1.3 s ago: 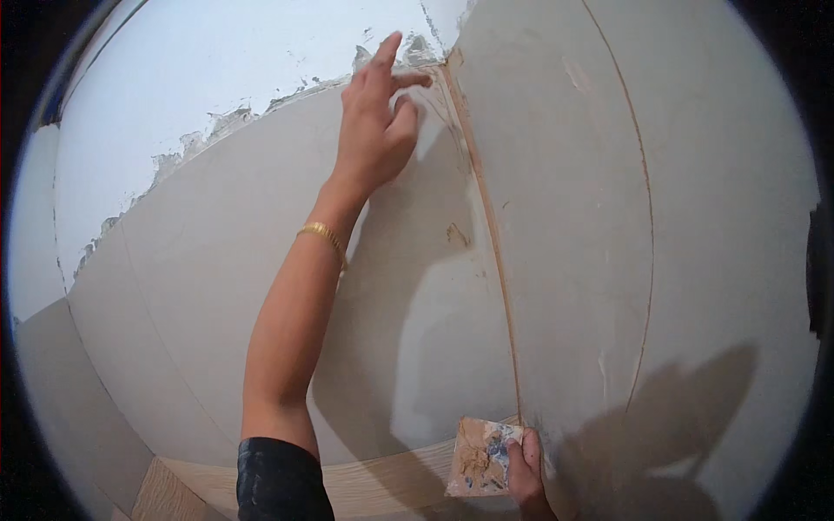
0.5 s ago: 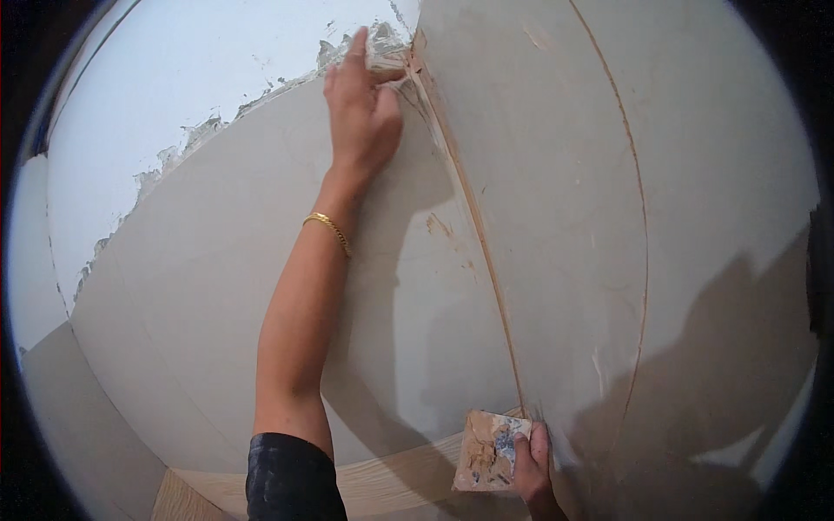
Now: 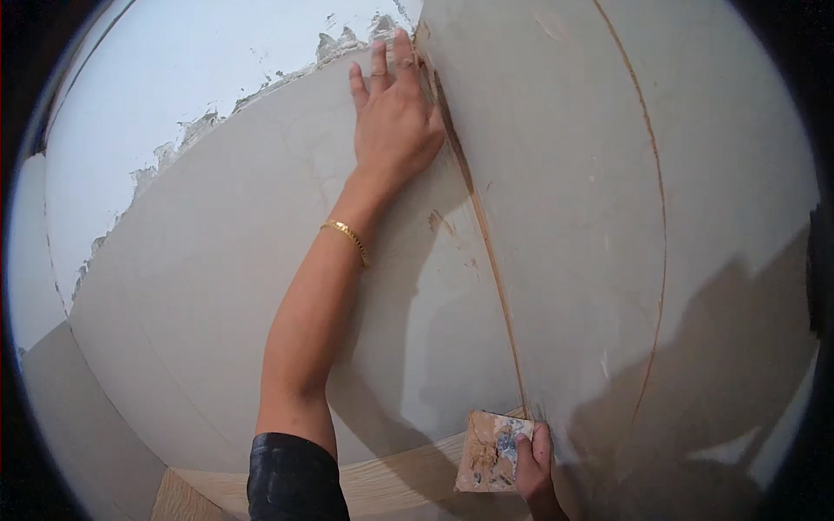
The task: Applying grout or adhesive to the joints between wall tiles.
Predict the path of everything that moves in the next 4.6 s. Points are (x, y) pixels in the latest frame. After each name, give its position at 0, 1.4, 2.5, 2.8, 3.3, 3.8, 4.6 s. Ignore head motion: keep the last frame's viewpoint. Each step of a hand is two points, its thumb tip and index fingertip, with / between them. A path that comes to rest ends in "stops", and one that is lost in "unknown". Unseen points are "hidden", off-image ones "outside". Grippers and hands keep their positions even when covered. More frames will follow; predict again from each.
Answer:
left hand: (421, 106)/(399, 39) (389, 69)/(360, 11) (412, 81)/(403, 26) (396, 58)/(361, 10) (422, 88)/(412, 16) (393, 37)/outside (428, 82)/(419, 15)

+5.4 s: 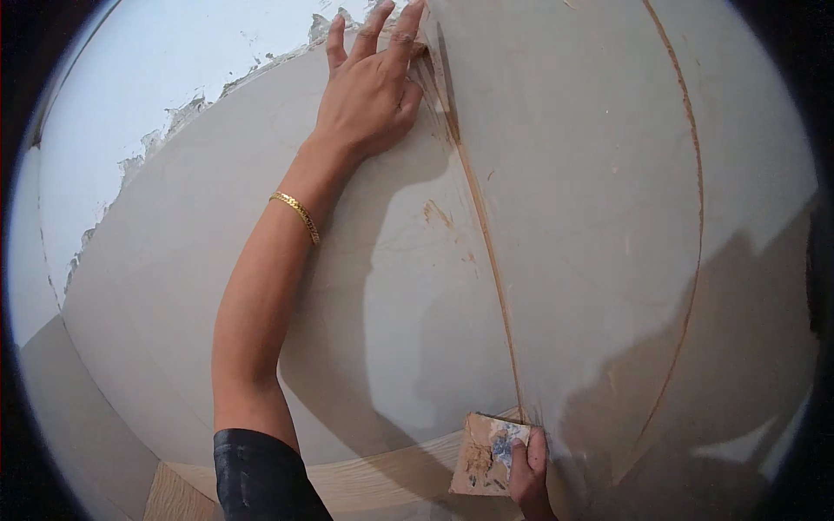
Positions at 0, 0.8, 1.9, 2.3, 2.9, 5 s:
square grout-covered scraper: (491, 456) (490, 456) (491, 454) (492, 454) (500, 450) (464, 404)
left hand: (416, 67)/outside (403, 50)/outside (374, 24)/outside (429, 111)/(411, 24) (333, 144)/(289, 87) (458, 413)/(415, 378)
right hand: (518, 442)/(511, 434) (516, 442)/(511, 435) (518, 440)/(513, 435) (518, 440)/(513, 433) (529, 433)/(522, 422) (474, 365)/(464, 387)

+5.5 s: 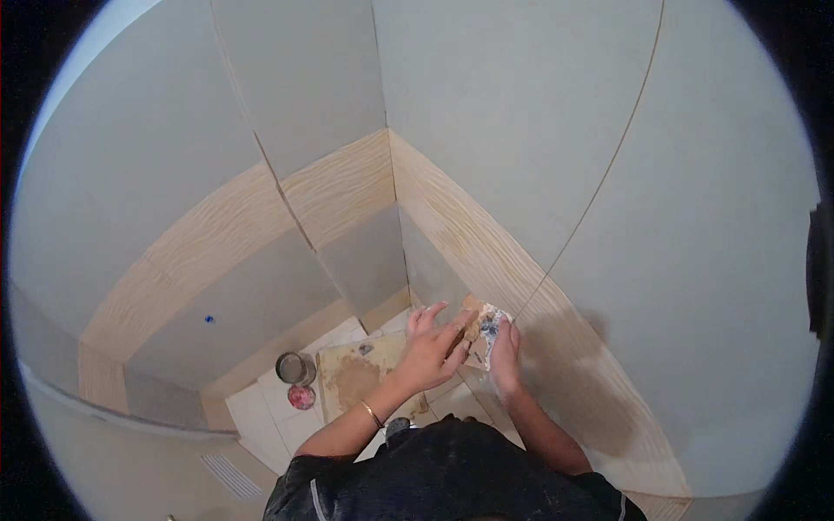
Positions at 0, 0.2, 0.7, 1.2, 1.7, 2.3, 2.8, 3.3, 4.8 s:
square grout-covered scraper: (482, 332) (478, 336) (453, 330) (469, 314) (471, 324) stops
left hand: (466, 346)/(472, 311) (471, 350)/(472, 318) (451, 313)/(450, 292) outside unknown
right hand: (507, 316)/(488, 319) (498, 318)/(481, 323) (476, 317)/(459, 317) (502, 290)/(477, 289) (499, 297)/(475, 308) (500, 301)/(490, 305) (496, 304)/(479, 315) (492, 304)/(477, 314) (495, 297)/(479, 308)

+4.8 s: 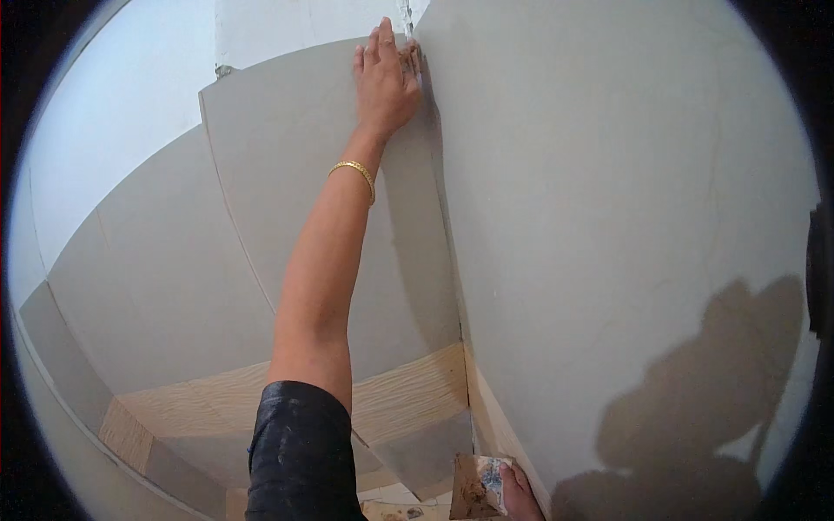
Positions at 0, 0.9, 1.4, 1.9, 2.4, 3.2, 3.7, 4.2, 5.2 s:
square grout-covered scraper: (481, 487) (483, 480) (472, 442) (456, 453) (455, 446) (449, 454) stops
left hand: (404, 64)/(388, 20) (386, 305)/(373, 233) (381, 457)/(360, 402) (424, 481)/(423, 445) (431, 500)/(439, 465) (382, 19)/outside (394, 46)/outside (395, 56)/outside (391, 60)/(396, 1)
right hand: (503, 464)/(491, 471) (511, 456)/(494, 457) (518, 411)/(495, 406) (495, 429)/(479, 421) (494, 433)/(483, 425) (487, 433)/(474, 426) (487, 436)/(475, 433) (487, 436)/(476, 432) (485, 436)/(477, 427)

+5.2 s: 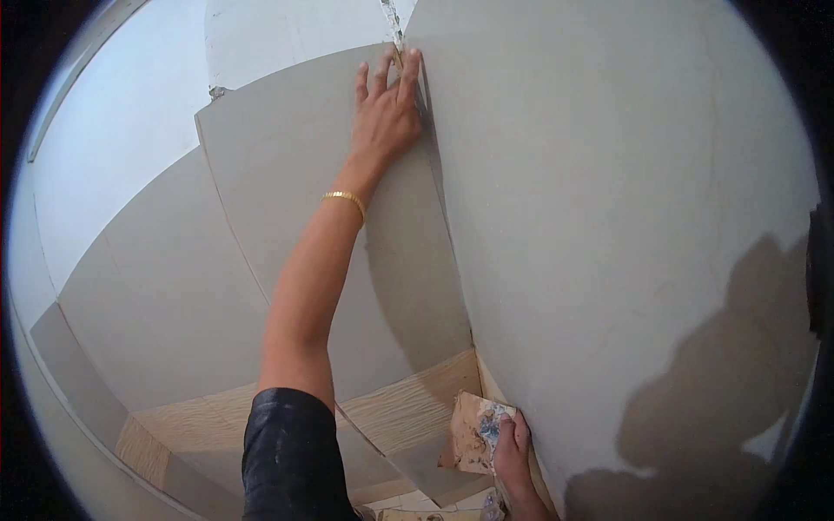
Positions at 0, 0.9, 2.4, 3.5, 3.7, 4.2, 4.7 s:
left hand: (404, 101)/(409, 49) (396, 120)/(387, 66) (439, 458)/(396, 439) (414, 444)/(365, 399) (440, 458)/(417, 407) (464, 457)/(457, 424) (447, 449)/(430, 409)

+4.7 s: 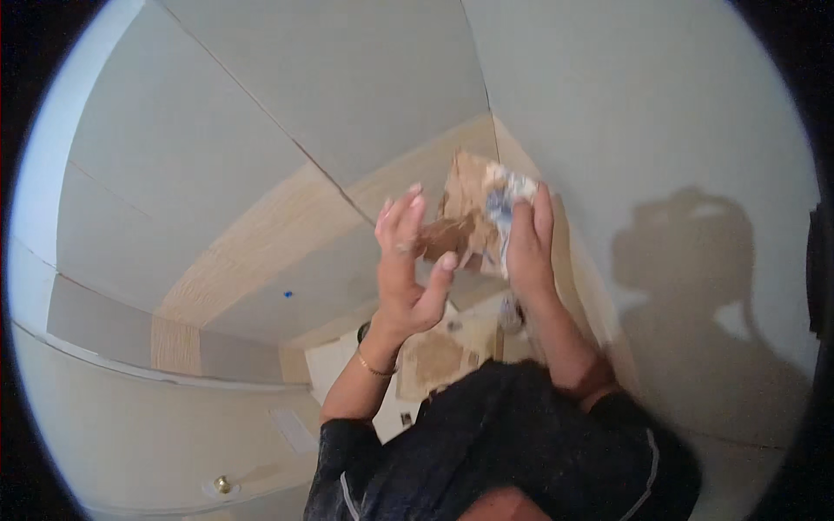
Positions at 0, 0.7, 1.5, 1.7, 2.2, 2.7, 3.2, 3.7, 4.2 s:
square grout-covered scraper: (482, 216) (487, 224) (490, 227) (492, 225) (489, 225) (488, 218) (479, 217) (451, 239) (455, 232)
right hand: (522, 200)/(513, 194) (527, 201)/(512, 193) (527, 208)/(515, 196) (529, 205)/(515, 194) (529, 206)/(517, 192) (530, 200)/(515, 189) (525, 191)/(509, 181) (506, 216)/(491, 207) (510, 215)/(500, 197)

